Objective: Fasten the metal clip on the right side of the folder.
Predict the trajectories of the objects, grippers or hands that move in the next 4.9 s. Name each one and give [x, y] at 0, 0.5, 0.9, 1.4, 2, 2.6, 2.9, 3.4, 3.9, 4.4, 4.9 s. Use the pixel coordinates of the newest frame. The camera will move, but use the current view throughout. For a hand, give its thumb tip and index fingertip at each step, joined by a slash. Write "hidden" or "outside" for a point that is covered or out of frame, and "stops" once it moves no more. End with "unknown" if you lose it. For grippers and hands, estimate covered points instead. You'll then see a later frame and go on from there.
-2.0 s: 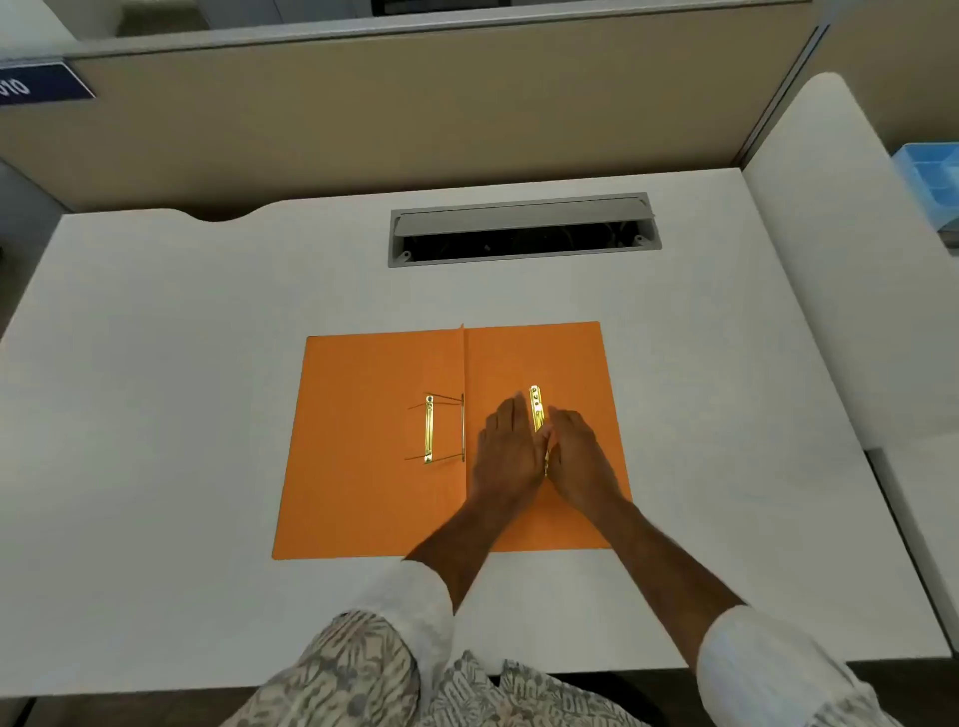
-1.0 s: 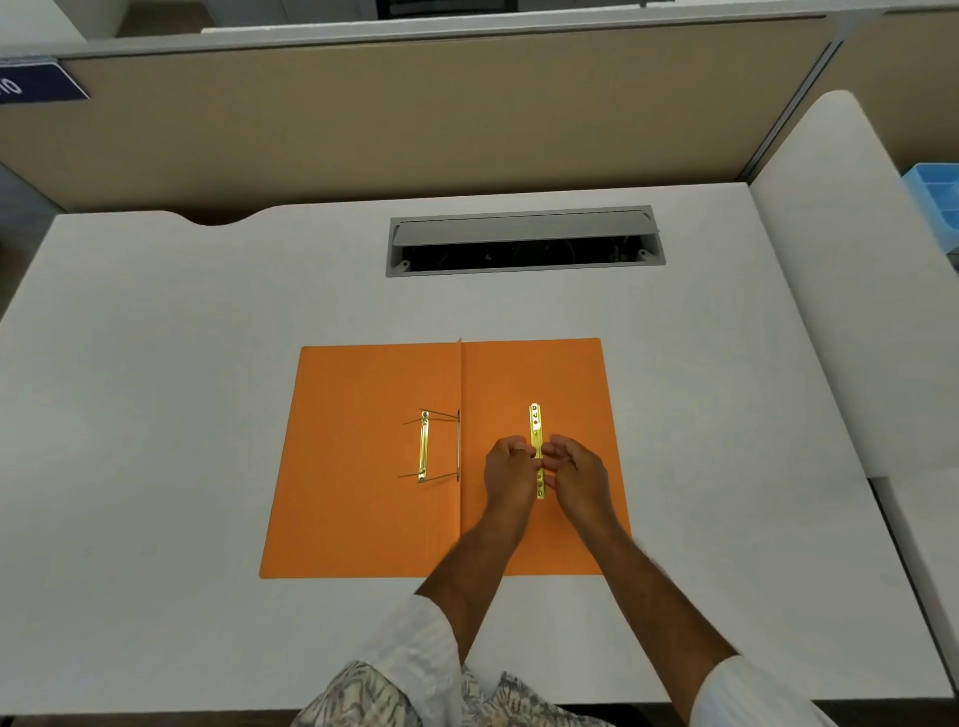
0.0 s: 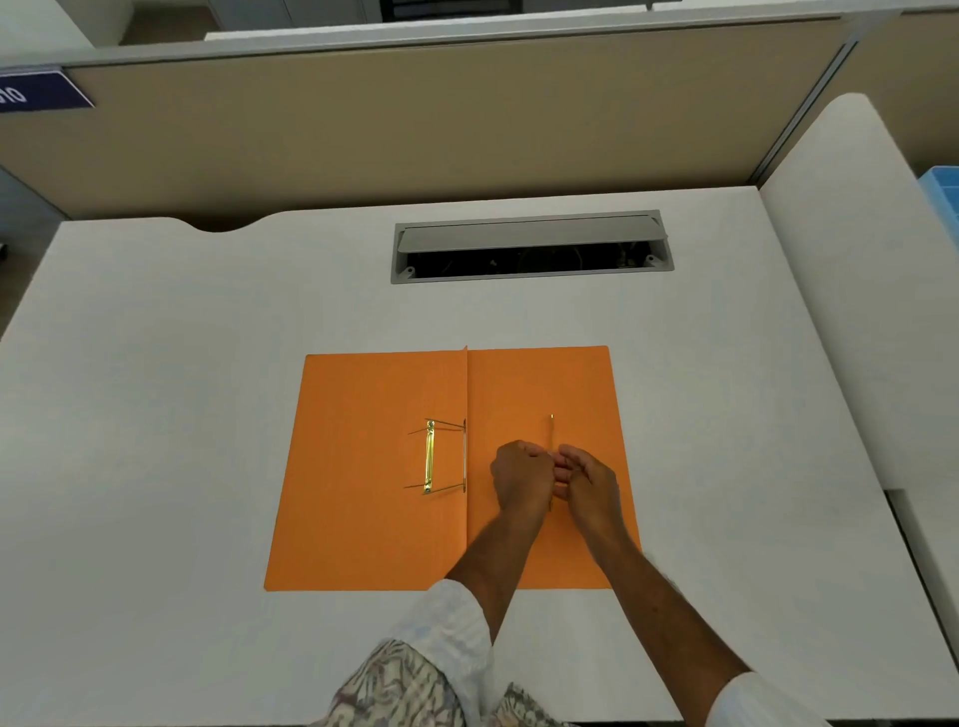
long gold fastener bar: [551, 462] [526, 462] [462, 467] [418, 453] [421, 438] [426, 442] [428, 448] [429, 442] [434, 443] [433, 444] [446, 452]
left hand: [542, 459]/[549, 456] [524, 453]/[524, 457] [455, 458]/[458, 455] [424, 449]/[421, 444] [425, 436]/[427, 436] [433, 440]/[430, 434] [435, 445]/[430, 442] [436, 440]/[430, 437] [441, 440]/[433, 436] [442, 441]/[434, 437] [455, 448]/[445, 442]
right hand: [574, 472]/[561, 448] [539, 453]/[531, 446] [469, 452]/[463, 455] [430, 438]/[425, 440] [437, 422]/[433, 422] [452, 434]/[449, 418] [442, 502]/[440, 489] [450, 479]/[449, 477] [453, 480]/[447, 473] [451, 480]/[447, 475] [467, 479]/[463, 465]

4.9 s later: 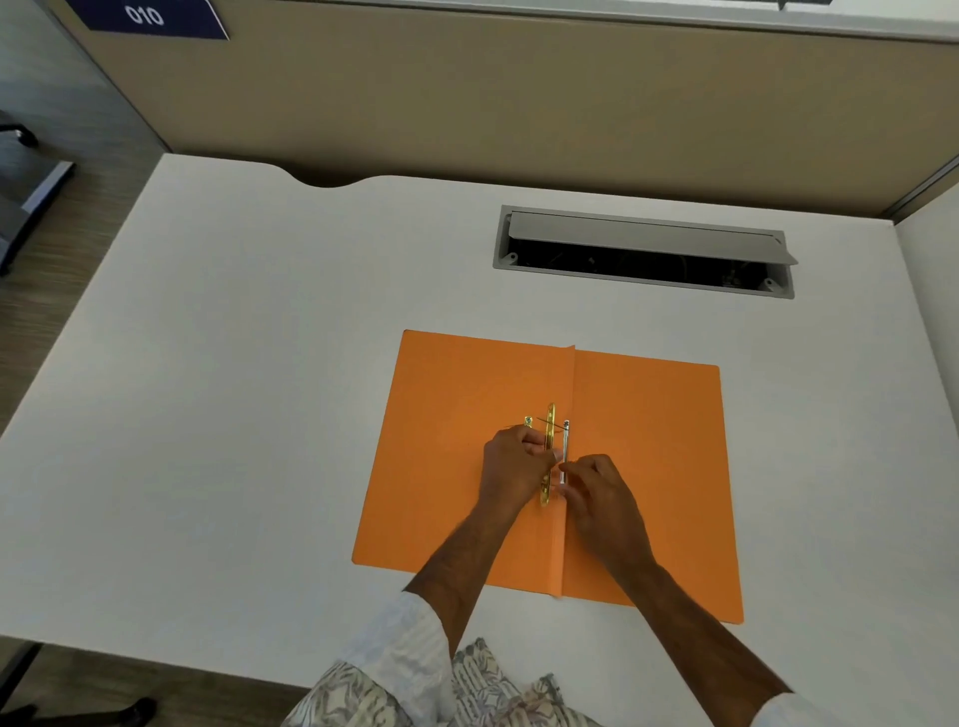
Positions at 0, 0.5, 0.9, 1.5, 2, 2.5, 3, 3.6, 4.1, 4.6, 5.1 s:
long gold fastener bar: [548, 454] [561, 458] [570, 460] stops
left hand: [559, 452]/[546, 444] [572, 455]/[563, 451] [570, 457]/[564, 449] [568, 427]/[569, 419] [572, 419]/[573, 420] [577, 417]/[575, 410] [585, 418]/[583, 411] [572, 410]/[576, 410] [569, 440]/[569, 435] [575, 500]/[576, 505] [566, 507]/[571, 506]
right hand: [565, 485]/[560, 470] [558, 500]/[569, 441] [559, 499]/[568, 436] [565, 501]/[575, 432] stops

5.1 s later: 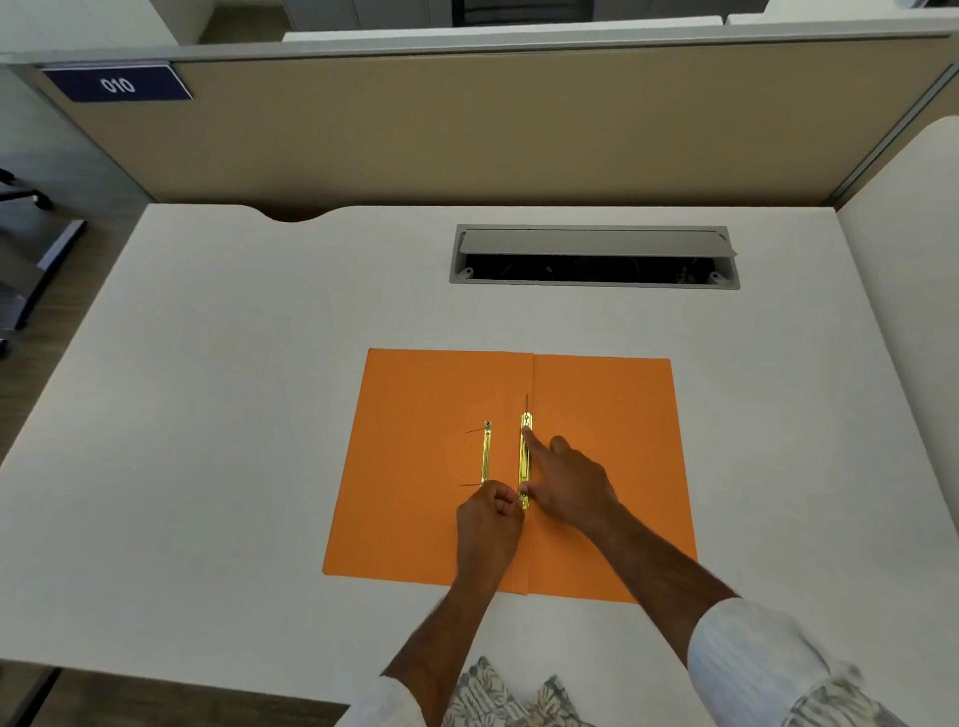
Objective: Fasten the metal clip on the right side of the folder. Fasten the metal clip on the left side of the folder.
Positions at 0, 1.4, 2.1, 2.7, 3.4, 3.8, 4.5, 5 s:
orange paper folder: [518, 469] [518, 469] [518, 469] [511, 475] [543, 486] [597, 484] [615, 486] [601, 482]
left hand: [517, 503]/[520, 503] [520, 512]/[511, 522] [339, 529]/[318, 532] [316, 499]/[316, 513] [428, 511]/[429, 527] [586, 524]/[587, 533] [569, 570]/[568, 516] [577, 570]/[544, 506]
right hand: [519, 484]/[527, 426] [516, 487]/[527, 430] [516, 551]/[528, 490] [510, 552]/[524, 491] [551, 524]/[547, 489] [630, 529]/[614, 502] [722, 550]/[719, 532] [660, 590]/[674, 550]

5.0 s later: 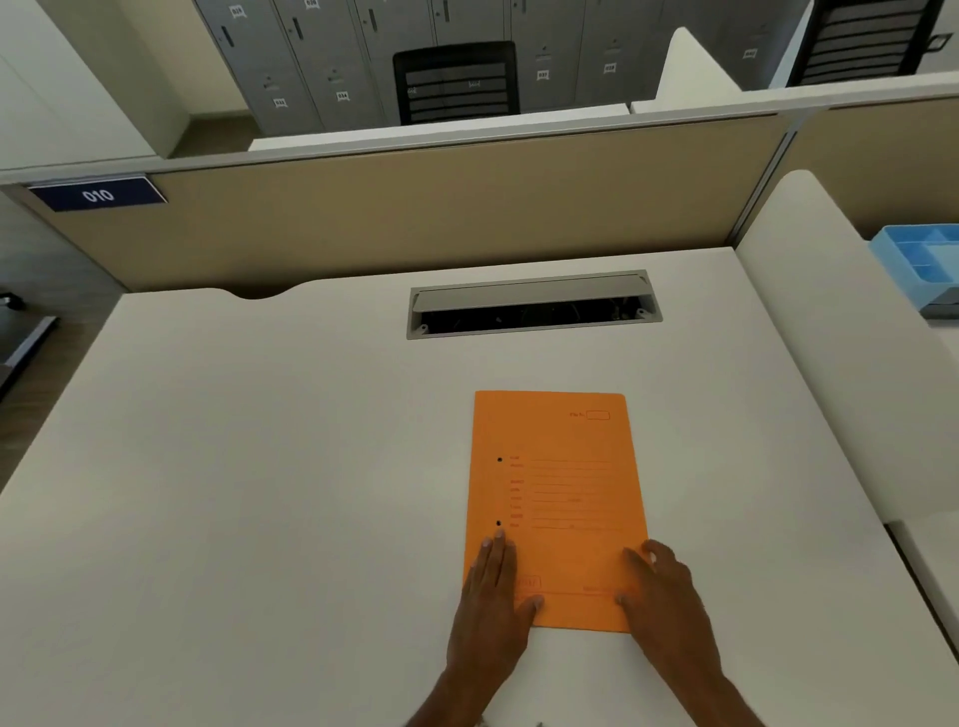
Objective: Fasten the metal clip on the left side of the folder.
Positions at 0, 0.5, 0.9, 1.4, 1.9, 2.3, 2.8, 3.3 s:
orange paper folder: [556, 507] [485, 498] [397, 480] [323, 441] [318, 395] [323, 361] [326, 342] [318, 336]
left hand: [538, 592]/[502, 535] [469, 574]/[429, 524] [385, 557]/[348, 514] [308, 515]/[274, 475] [304, 464]/[274, 427] [309, 421]/[281, 388] [314, 402]/[288, 368] [301, 395]/[298, 390]
right hand: [620, 604]/[630, 563] [530, 586]/[531, 537] [446, 557]/[442, 514] [370, 521]/[367, 483] [365, 463]/[363, 430] [365, 424]/[366, 394] [365, 403]/[366, 375] [363, 413]/[378, 376]

